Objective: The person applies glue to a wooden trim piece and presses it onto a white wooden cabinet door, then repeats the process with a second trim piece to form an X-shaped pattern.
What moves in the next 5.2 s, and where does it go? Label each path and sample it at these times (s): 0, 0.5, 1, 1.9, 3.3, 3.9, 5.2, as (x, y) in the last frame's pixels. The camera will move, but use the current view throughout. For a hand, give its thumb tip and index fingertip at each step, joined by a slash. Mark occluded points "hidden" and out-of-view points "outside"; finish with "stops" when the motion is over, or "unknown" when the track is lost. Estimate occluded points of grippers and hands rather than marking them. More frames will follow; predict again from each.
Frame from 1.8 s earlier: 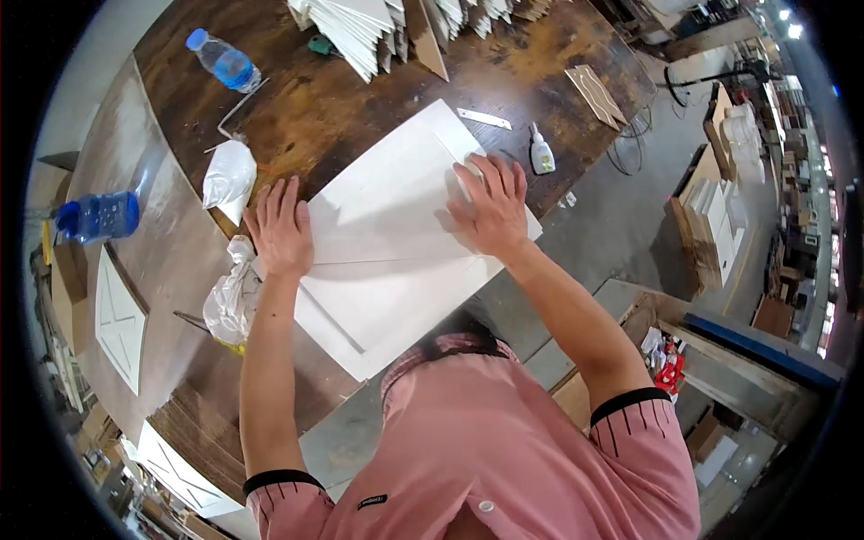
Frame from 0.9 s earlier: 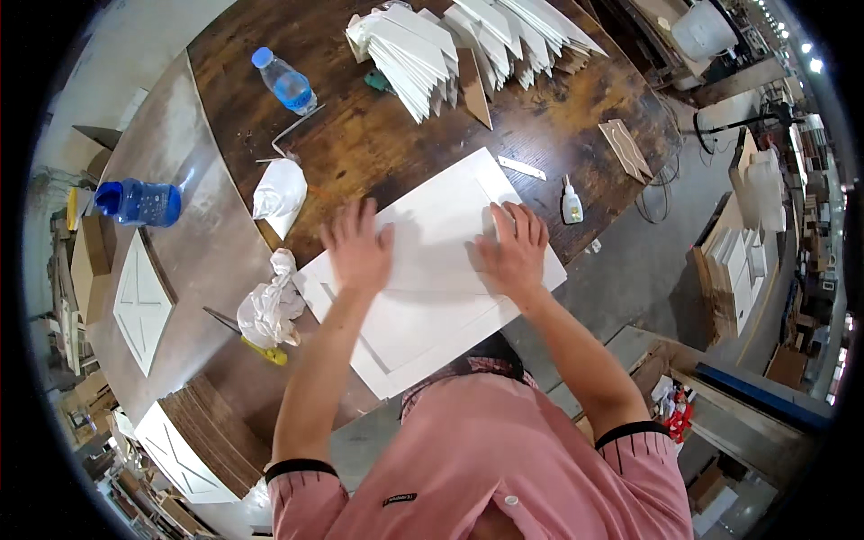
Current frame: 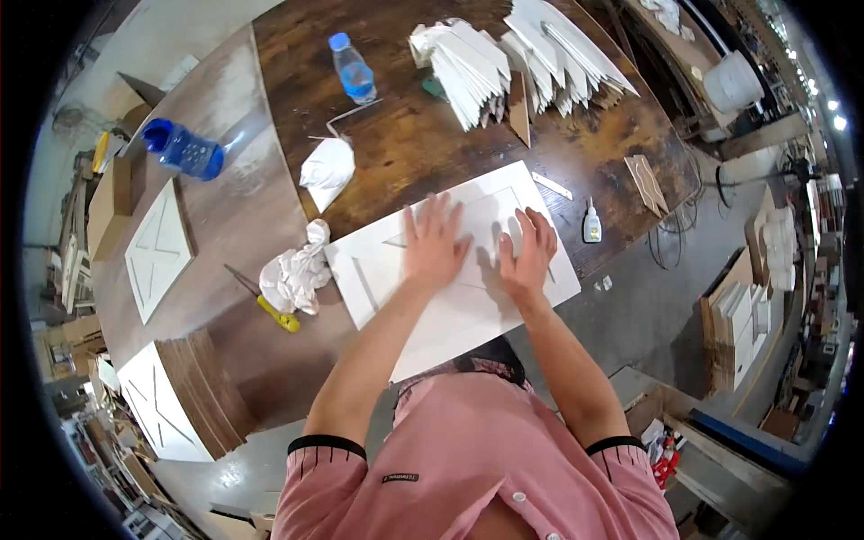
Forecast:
small white glue bottle: (591, 225) (591, 225) (592, 225) (512, 238) (442, 323) (474, 282) (483, 278)
left hand: (467, 246)/(456, 210) (401, 287)/(383, 251) (370, 278)/(347, 255) (358, 289)/(330, 284) (344, 322)/(325, 308) (382, 318)/(347, 306) (349, 330)/(337, 317)
right hand: (494, 243)/(513, 217) (497, 316)/(502, 285) (591, 233)/(601, 228) (512, 242)/(502, 233) (444, 325)/(441, 312) (476, 282)/(469, 276) (481, 281)/(482, 271)

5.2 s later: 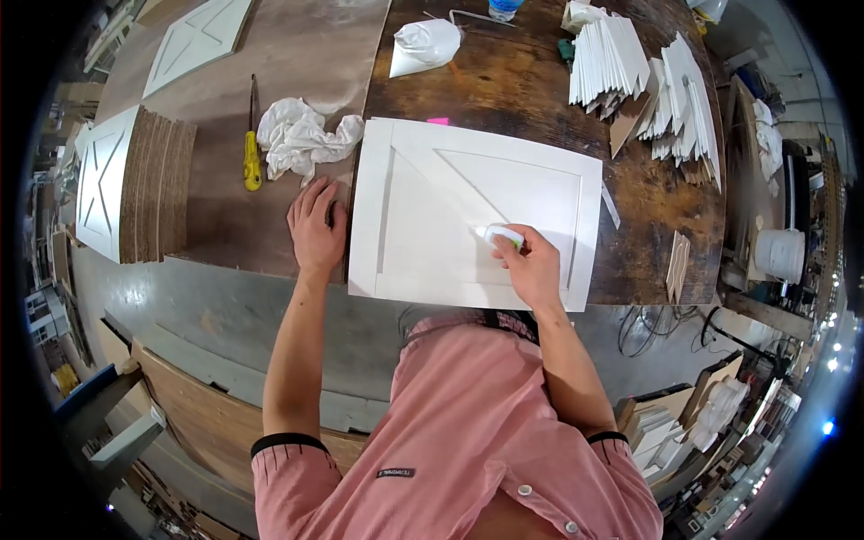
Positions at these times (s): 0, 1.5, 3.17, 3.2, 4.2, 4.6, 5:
small white glue bottle: (504, 238) (629, 266) stops
short pointed trim piece: (675, 266) (675, 267) (438, 186) (434, 185) (452, 230) (431, 213) (441, 224)
left hand: (337, 205)/(333, 184) (321, 196)/(319, 175) (425, 227)/(417, 189) (424, 227)/(416, 189) (424, 237)/(435, 201) (433, 240)/(427, 206) (435, 249)/(429, 214)
right hand: (498, 239)/(503, 232) (656, 292)/(669, 295) (523, 240)/(518, 226) (521, 241)/(518, 227) (449, 261)/(455, 213) (466, 245)/(483, 209) (488, 242)/(497, 221)

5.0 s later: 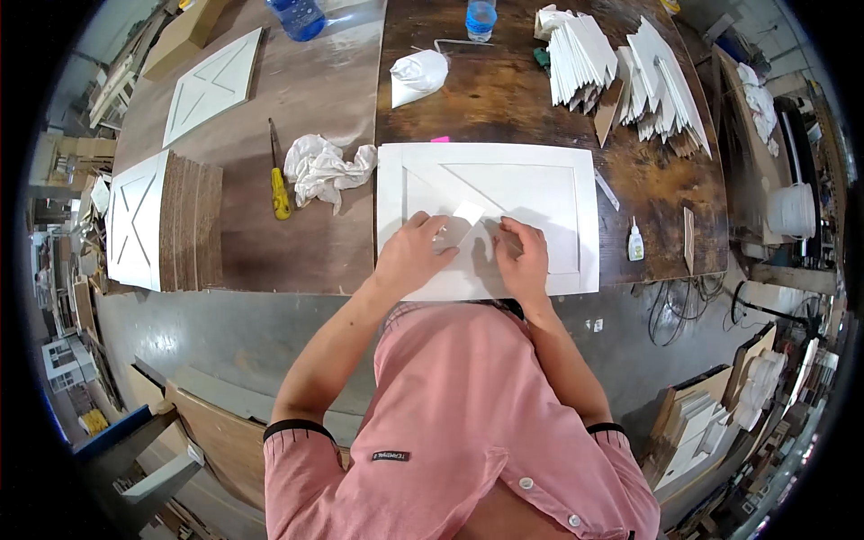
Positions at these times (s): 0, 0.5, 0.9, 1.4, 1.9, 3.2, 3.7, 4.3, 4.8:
short pointed trim piece: (455, 227) (454, 242) (457, 242) (457, 242) (456, 242) (444, 253) stops
left hand: (453, 251)/(444, 222) (454, 261)/(451, 232) (453, 262)/(452, 232) (455, 263)/(453, 232) (453, 263)/(454, 233) (410, 267)/(375, 209) (419, 272)/(380, 209) stops
right hand: (501, 240)/(506, 220) (493, 239)/(498, 223) (489, 240)/(495, 228) (491, 238)/(493, 233) (491, 237)/(494, 233) (474, 265)/(472, 240) (475, 271)/(473, 239) stops

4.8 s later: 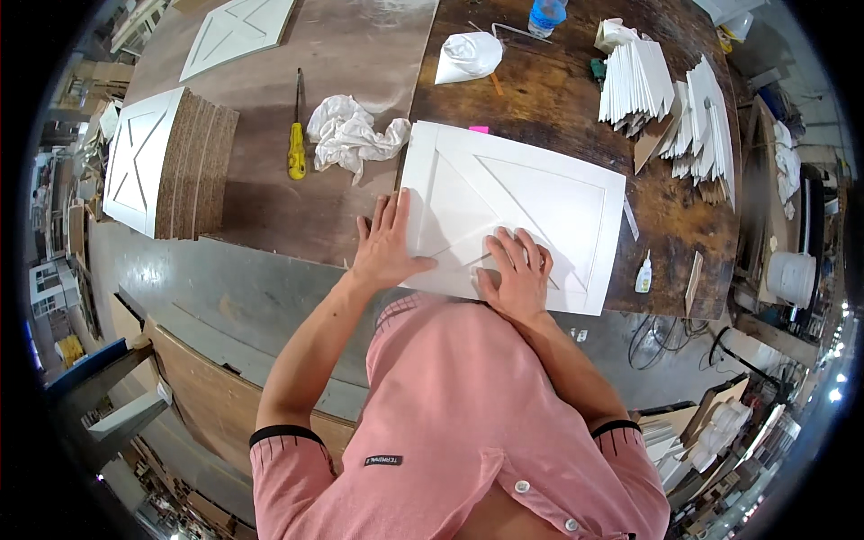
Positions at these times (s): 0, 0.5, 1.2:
left hand: (430, 264)/(402, 190) (429, 267)/(412, 191) (433, 266)/(425, 184)

